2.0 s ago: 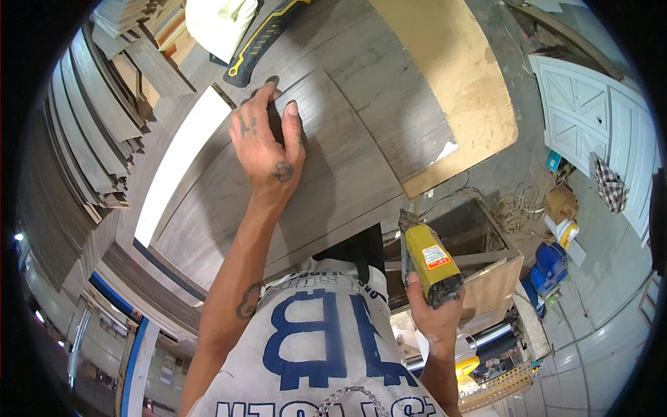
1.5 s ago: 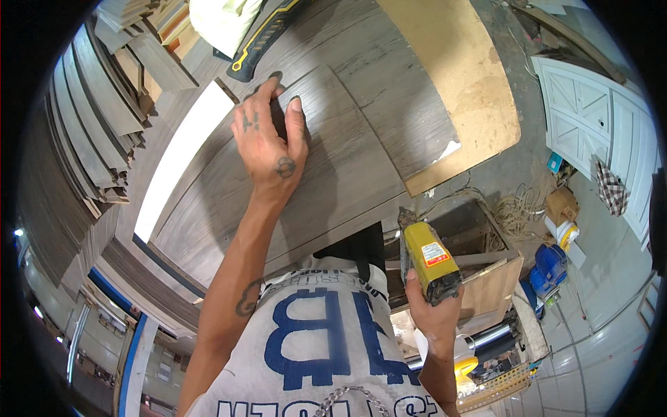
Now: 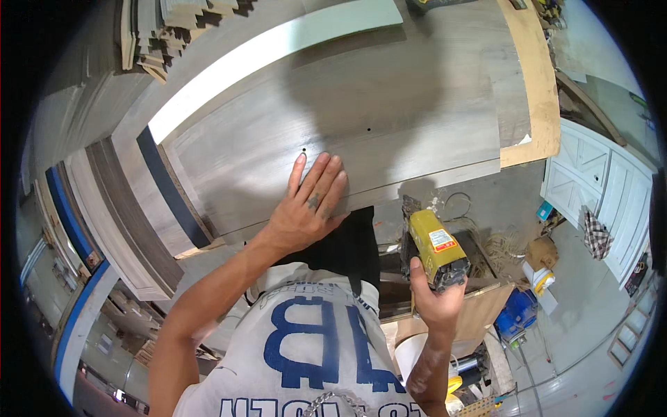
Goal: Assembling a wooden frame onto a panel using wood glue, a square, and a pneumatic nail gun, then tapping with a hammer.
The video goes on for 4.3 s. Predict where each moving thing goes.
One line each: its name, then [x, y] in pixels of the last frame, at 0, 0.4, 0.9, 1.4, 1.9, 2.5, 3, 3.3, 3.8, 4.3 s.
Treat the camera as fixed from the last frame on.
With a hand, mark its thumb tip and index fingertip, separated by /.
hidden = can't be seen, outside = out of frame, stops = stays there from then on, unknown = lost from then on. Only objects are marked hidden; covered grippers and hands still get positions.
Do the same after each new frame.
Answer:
yellow pneumatic nail gun: [432, 245] [429, 238] [431, 231] [360, 252] [352, 250] [491, 219] [528, 80] [531, 88] stops
gray framed wooden door panel: [336, 130] [334, 136] [337, 136] [317, 142] [318, 143] [314, 141] [313, 139] [315, 140] [330, 132] [287, 175]
left hand: [338, 220]/[345, 175] [340, 221]/[346, 173] [341, 220]/[345, 175] [297, 229]/[284, 186] [300, 228]/[285, 186] [254, 236]/[224, 211] [239, 223]/[221, 224] [237, 222]/[225, 224] [234, 228]/[227, 227] [168, 380]/[148, 357]
right hand: [413, 264]/[418, 263] [411, 258]/[419, 254] [415, 256]/[424, 247] [349, 280]/[360, 258] [338, 277]/[349, 262] [484, 231]/[492, 229] [503, 95]/[522, 75] [471, 149]/[489, 121] [474, 141]/[487, 121] [466, 144]/[471, 128]

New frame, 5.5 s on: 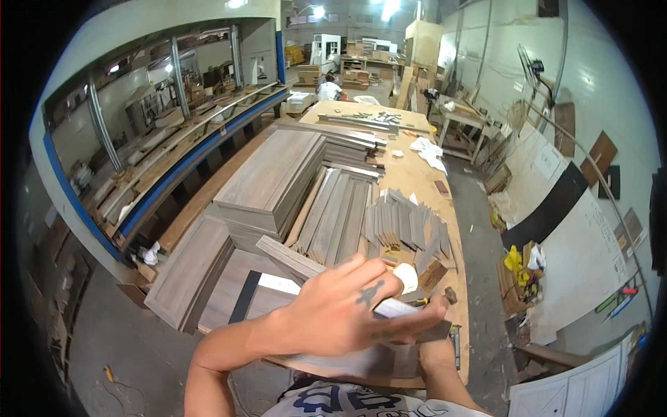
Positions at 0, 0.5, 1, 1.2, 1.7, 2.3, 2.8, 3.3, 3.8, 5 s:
gray framed wooden door panel: [349, 313] [366, 273] [396, 281] [393, 280] [392, 278] [388, 278] [393, 280] [380, 282] [383, 286] [387, 279]
hammer with black and yellow handle: [425, 301] [463, 309] [531, 232] [508, 245] [519, 222] [508, 234] [512, 246] [552, 253] [484, 234] [525, 241]
left hand: [400, 338]/[434, 316] [396, 249]/[421, 221] [398, 253]/[430, 240] [398, 248]/[433, 236] [399, 248]/[433, 234] [398, 246]/[433, 232] [400, 247]/[437, 235] [418, 260]/[454, 243] [373, 248]/[397, 231] [411, 268]/[453, 248]
right hand: [435, 288]/[435, 292] [480, 289]/[477, 285] [540, 262]/[543, 238] [528, 268]/[531, 244] [539, 253]/[541, 224] [523, 261]/[524, 233] [528, 266]/[529, 238] [557, 272]/[562, 253] [510, 253]/[511, 229] [540, 263]/[542, 240]

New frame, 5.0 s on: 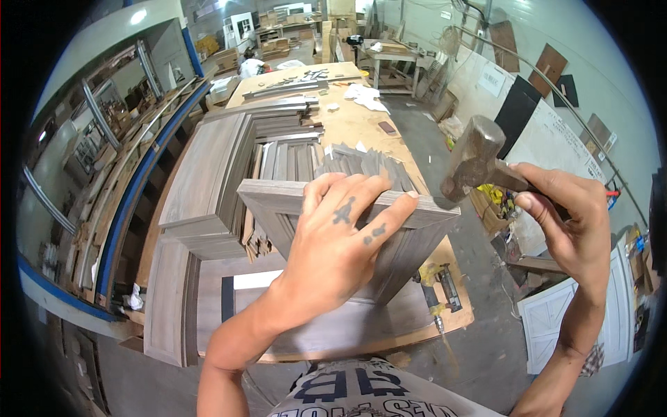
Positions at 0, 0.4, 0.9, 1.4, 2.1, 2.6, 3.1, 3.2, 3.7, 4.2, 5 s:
gray framed wooden door panel: [352, 246] [363, 250] [356, 250] [301, 294] [316, 319] [317, 322] [307, 327] [300, 329] [270, 335] [258, 335] [259, 334]
hammer with black and yellow handle: [505, 176] [514, 174] [451, 305] [427, 309] [445, 296] [443, 308] [450, 306] [442, 315] [286, 330] [267, 322] [260, 329]
left hand: [371, 235]/[414, 201] [382, 227]/[416, 197] [417, 212]/[430, 180] [209, 278]/[190, 251] [237, 330]/[230, 314] [245, 339]/[245, 321] [243, 341]/[246, 325] [241, 341]/[242, 326] [237, 334]/[230, 327] stops
right hand: [525, 195]/[521, 167] [527, 197]/[527, 170] [452, 276]/[443, 275] [431, 283]/[431, 273] [439, 269]/[439, 273] [446, 272]/[438, 280] [453, 281]/[443, 281] [446, 289]/[434, 286] [273, 339]/[276, 329] [252, 332]/[253, 319] [247, 335]/[245, 321]

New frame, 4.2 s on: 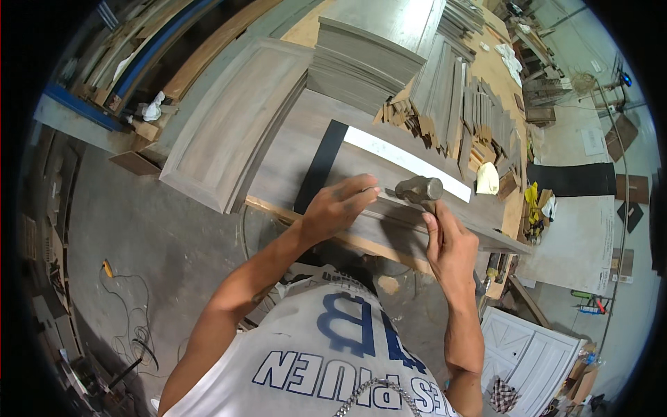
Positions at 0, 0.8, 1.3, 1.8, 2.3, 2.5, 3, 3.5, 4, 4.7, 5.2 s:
gray framed wooden door panel: [409, 219] [404, 217] [405, 213] [414, 213] [450, 228] [456, 228] [472, 242] [518, 241] [536, 187] [575, 233] [554, 238]
hammer with black and yellow handle: [432, 211] [415, 214] [417, 206] [445, 216] [462, 234] [493, 268] [482, 310] [472, 272] [480, 253] stops
left hand: [366, 202]/[376, 193] [361, 202]/[367, 193] [358, 203]/[369, 195] [363, 195]/[381, 185] [400, 210]/[431, 206] [435, 219]/[463, 216] [502, 240]/[524, 237] [524, 233]/[541, 224] [586, 181]/[587, 93] [583, 223]/[605, 203] [594, 234]/[619, 227]
right hand: [425, 217]/[433, 203] [410, 217]/[416, 199] [413, 210]/[418, 191] [444, 221]/[451, 208] [469, 237]/[475, 226] [501, 269]/[504, 265] [496, 312]/[492, 313] [486, 278]/[486, 275] [537, 236]/[551, 218] [560, 235]/[576, 223] [522, 239]/[537, 227]

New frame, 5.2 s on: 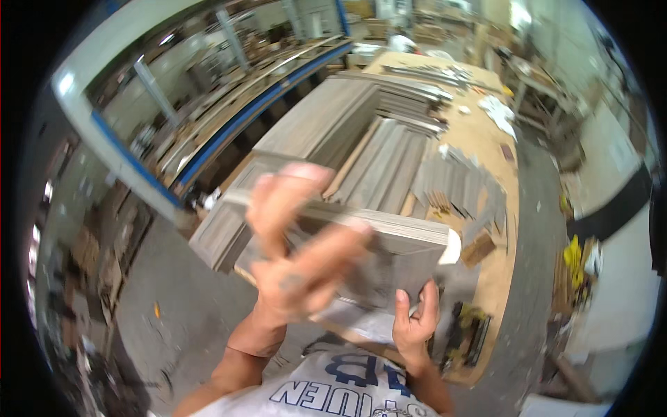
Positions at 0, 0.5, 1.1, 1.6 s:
gray framed wooden door panel: [349, 269] [391, 231] [227, 190] [228, 217]
left hand: [335, 238]/[324, 202] [334, 269]/[321, 246] [204, 211]/[197, 201] [214, 204]/[210, 198]
right hand: [401, 295]/[421, 278] [409, 293]/[435, 281] [249, 226]/[266, 215] [235, 227]/[251, 218]

